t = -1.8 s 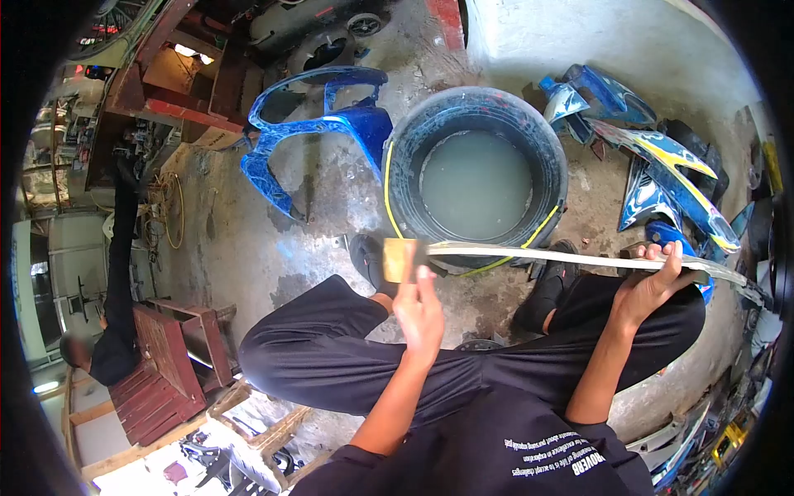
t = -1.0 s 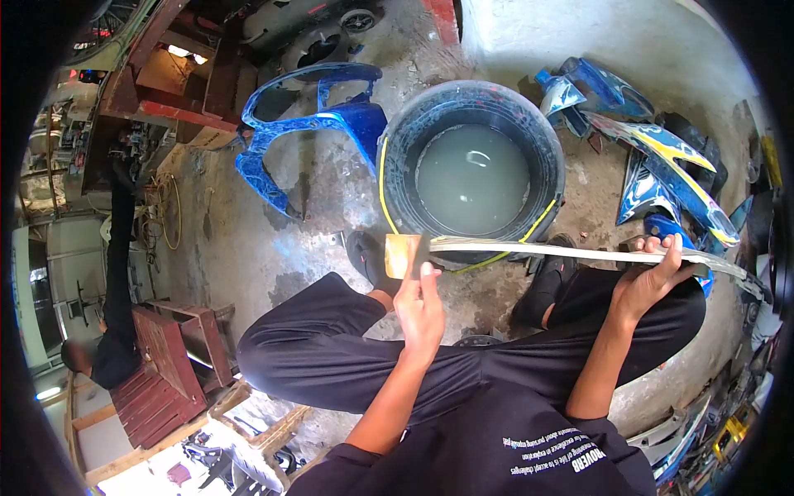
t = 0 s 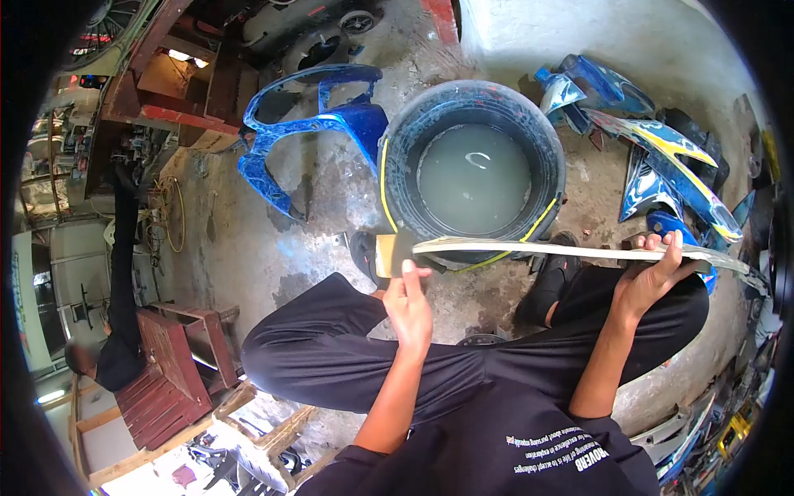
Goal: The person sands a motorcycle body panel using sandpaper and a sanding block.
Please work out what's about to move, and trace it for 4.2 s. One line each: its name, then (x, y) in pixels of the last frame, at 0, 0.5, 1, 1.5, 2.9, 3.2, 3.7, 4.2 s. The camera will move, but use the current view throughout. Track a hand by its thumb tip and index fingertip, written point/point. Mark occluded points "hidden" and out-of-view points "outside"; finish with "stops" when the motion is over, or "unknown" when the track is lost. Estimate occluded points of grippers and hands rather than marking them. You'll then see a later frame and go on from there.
long cream-and-grey motorcycle body panel: (605, 253) (607, 252) (607, 252) (604, 252) (597, 239) (599, 243) (598, 264) (598, 260)
folded yellow-backed grey sandpaper: (395, 254) (408, 257) (411, 255) (394, 253) (465, 241) (484, 241) (447, 247) (516, 249)
left hand: (413, 264)/(433, 274) (414, 266)/(436, 277) (422, 269)/(443, 280) (407, 266)/(429, 276) (480, 256)/(486, 257) (501, 261)/(490, 231) (474, 258)/(462, 235) (536, 280)/(525, 242)
right hand: (676, 238)/(696, 238) (678, 238)/(694, 237) (676, 237)/(697, 237) (676, 237)/(690, 234) (666, 225)/(694, 232) (668, 232)/(704, 246) (673, 257)/(699, 250) (674, 254)/(699, 248)

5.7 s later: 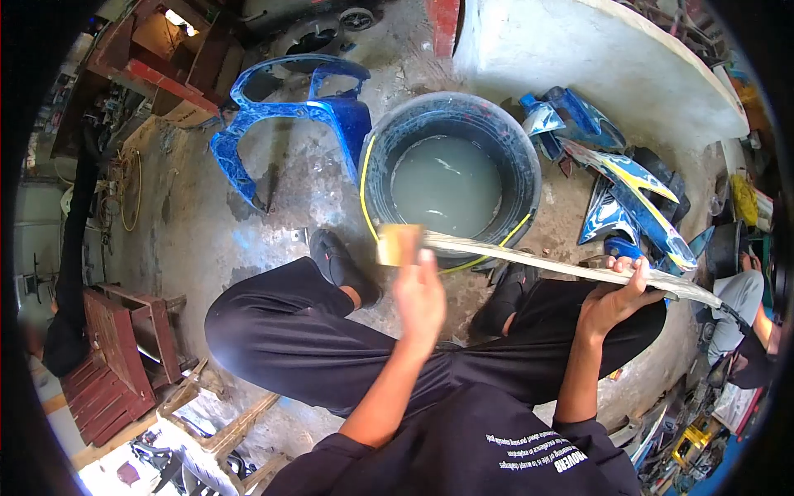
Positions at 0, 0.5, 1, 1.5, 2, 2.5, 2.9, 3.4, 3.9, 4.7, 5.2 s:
long cream-and-grey motorcycle body panel: (564, 268) (563, 266) (570, 275) (576, 278) (580, 283) (583, 286) (584, 289) (582, 288) (583, 287) (582, 285) (584, 270)
folded yellow-backed grey sandpaper: (399, 246) (455, 251) (466, 252) (465, 254) (497, 261) (487, 262) (489, 261) (481, 261) (426, 256) (396, 251) (418, 256)
left hand: (428, 253)/(416, 237) (472, 272)/(464, 245) (482, 281)/(482, 258) (484, 276)/(480, 259) (512, 289)/(515, 265) (497, 284)/(489, 296) (504, 281)/(501, 303) (492, 283)/(489, 287) (450, 271)/(447, 258) (422, 261)/(413, 248) (443, 270)/(438, 257)
right hand: (643, 264)/(664, 266) (640, 261)/(666, 263) (644, 284)/(644, 267) (644, 294)/(645, 270) (642, 300)/(646, 273) (644, 306)/(650, 275) (645, 312)/(649, 280) (642, 313)/(650, 279) (644, 308)/(649, 278) (645, 304)/(647, 276) (648, 298)/(656, 250)

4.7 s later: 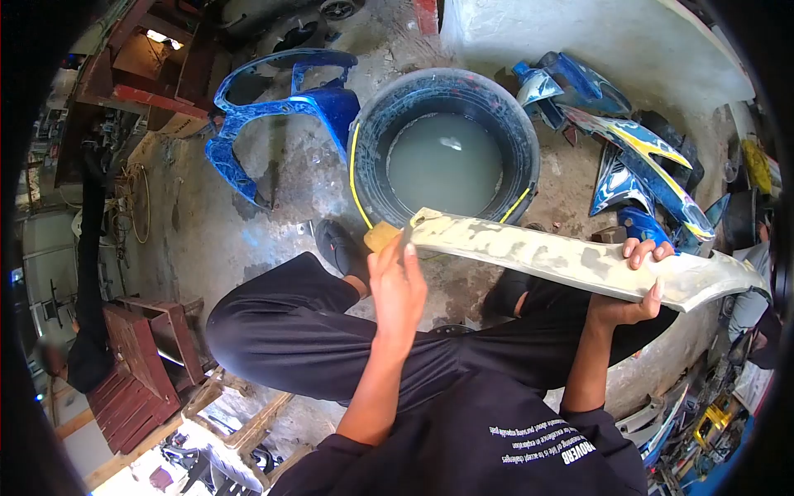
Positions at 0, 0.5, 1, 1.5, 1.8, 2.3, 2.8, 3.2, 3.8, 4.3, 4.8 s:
long cream-and-grey motorcycle body panel: (586, 264) (589, 247) (591, 251) (595, 251) (596, 253) (607, 252) (614, 247) (595, 222) (520, 166) (387, 160) (198, 249)
folded yellow-backed grey sandpaper: (386, 238) (407, 242) (433, 235) (420, 219) (428, 217) (484, 213) (553, 233) (512, 234) (373, 153) (173, 80) (28, 269)
left hand: (412, 247)/(404, 234) (434, 255)/(429, 242) (458, 254)/(452, 235) (441, 239)/(434, 218) (460, 240)/(454, 214) (504, 240)/(501, 212) (563, 267)/(568, 236) (521, 278)/(523, 243) (343, 217)/(334, 183) (134, 201)/(155, 120) unknown
right hand: (656, 285)/(658, 252) (660, 278)/(668, 222) (656, 263)/(669, 229) (663, 279)/(671, 238) (661, 279)/(668, 235) (687, 292)/(670, 228) (684, 282)/(670, 225) (677, 246)/(660, 190) (651, 192)/(617, 133) (560, 166)/(503, 102) (366, 275)/(334, 246)

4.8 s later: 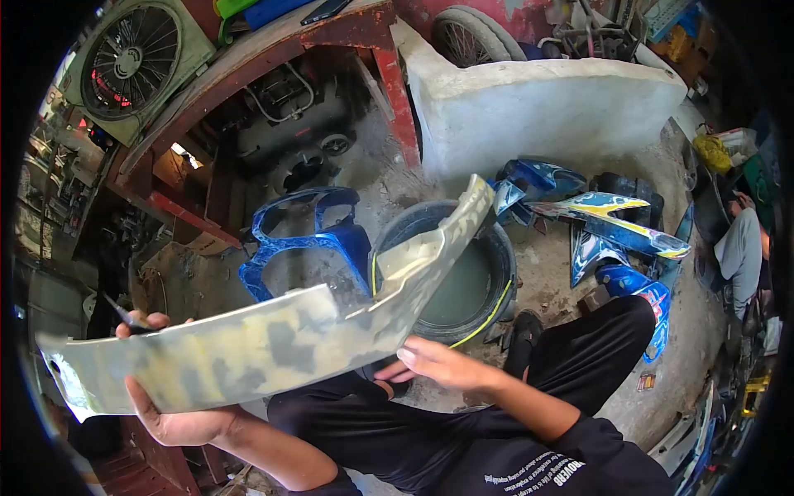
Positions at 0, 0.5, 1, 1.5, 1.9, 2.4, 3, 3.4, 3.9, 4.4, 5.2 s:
long cream-and-grey motorcycle body panel: (304, 337) (322, 329) (316, 316) (339, 317) (372, 309) (329, 338) (276, 361) (291, 358) (305, 354) (306, 348) (318, 349)
folded yellow-backed grey sandpaper: (131, 321) (238, 248) (254, 247) (412, 261) (445, 268) (414, 270) (456, 276) (417, 300) (390, 355) (419, 331) (419, 327)
left hand: (133, 384)/(124, 320) (205, 330)/(217, 272) (222, 313)/(237, 262) (219, 310)/(240, 263) (245, 321)/(262, 264) (265, 358)/(252, 292) (201, 383)/(197, 324) (215, 375)/(222, 322) (230, 364)/(236, 313) (233, 354)/(241, 307) (247, 356)/(251, 305)
right hand: (408, 352)/(382, 340) (263, 287)/(256, 228) (285, 263)/(284, 245) (416, 281)/(422, 274) (424, 280)/(439, 283) (406, 298)/(415, 287) (447, 304)/(446, 295) (420, 324)/(410, 295) (411, 358)/(388, 335) (424, 354)/(412, 332) (412, 347)/(409, 332)

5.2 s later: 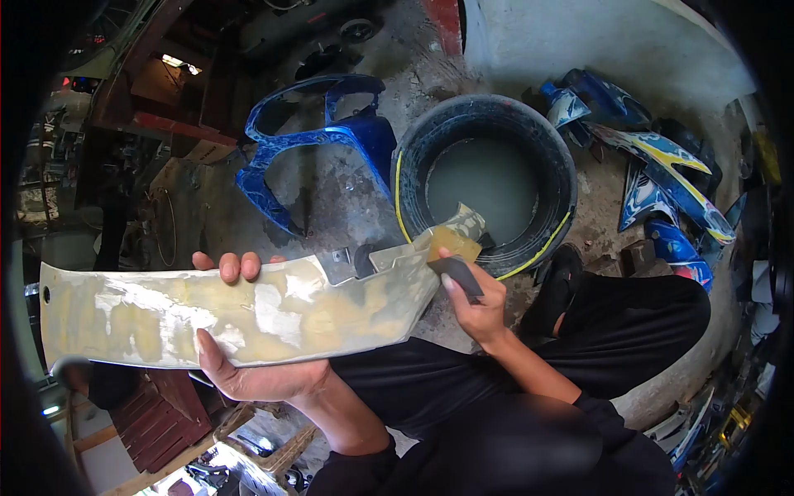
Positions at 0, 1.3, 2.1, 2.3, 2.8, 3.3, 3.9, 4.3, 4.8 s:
long cream-and-grey motorcycle body panel: (305, 312) (309, 310) (321, 306) (327, 303) (323, 311) (302, 330) (299, 347) (310, 343) (305, 338)
folded yellow-backed grey sandpaper: (455, 262) (451, 288) (451, 300) (443, 316) (444, 293) (418, 324) (442, 318) (440, 324) (431, 308)
left hand: (199, 338)/(204, 251) (216, 334)/(223, 264) (224, 325)/(233, 273) (226, 324)/(240, 274) (221, 362)/(242, 296) (243, 340)/(253, 309) (242, 323)/(265, 319) (241, 315)/(263, 318) (239, 313)/(260, 317)
right hand: (443, 288)/(441, 268) (441, 311)/(443, 282) (440, 319)/(440, 289) (428, 350)/(422, 326) (432, 338)/(419, 311) (416, 355)/(396, 331) (445, 349)/(421, 329) (447, 350)/(414, 333) (440, 342)/(414, 321)

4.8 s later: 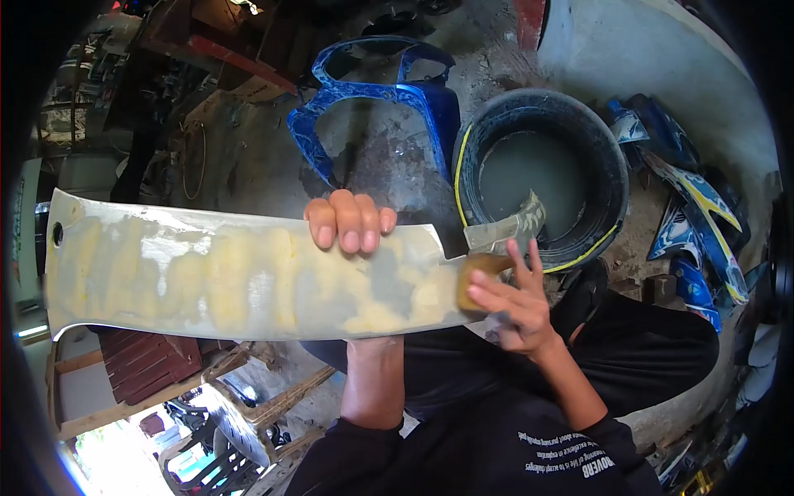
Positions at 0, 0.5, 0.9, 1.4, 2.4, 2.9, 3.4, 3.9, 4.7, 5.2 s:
long cream-and-grey motorcycle body panel: (372, 283) (383, 284) (382, 282) (357, 291) (281, 279) (283, 275) (300, 274) (310, 283) (319, 285) (281, 265)
folded yellow-backed grey sandpaper: (484, 283) (469, 267) (445, 247) (417, 286) (376, 312) (377, 328) (400, 329) (412, 286) (419, 280) (405, 275)
left hand: (300, 239)/(323, 249) (299, 260)/(334, 240) (305, 259)/(342, 242) (306, 276)/(349, 235) (308, 254)/(331, 218) (301, 256)/(338, 222) (318, 248)/(342, 221) (337, 253)/(347, 222) (328, 253)/(343, 230) (337, 245)/(357, 217)
right hand: (483, 320)/(467, 292) (467, 306)/(449, 277) (440, 302)/(424, 264) (413, 336)/(386, 302) (382, 350)/(344, 320) (364, 367)/(324, 332) (391, 345)/(359, 310) (406, 321)/(379, 301) (416, 300)/(392, 293) (399, 294)/(372, 280)

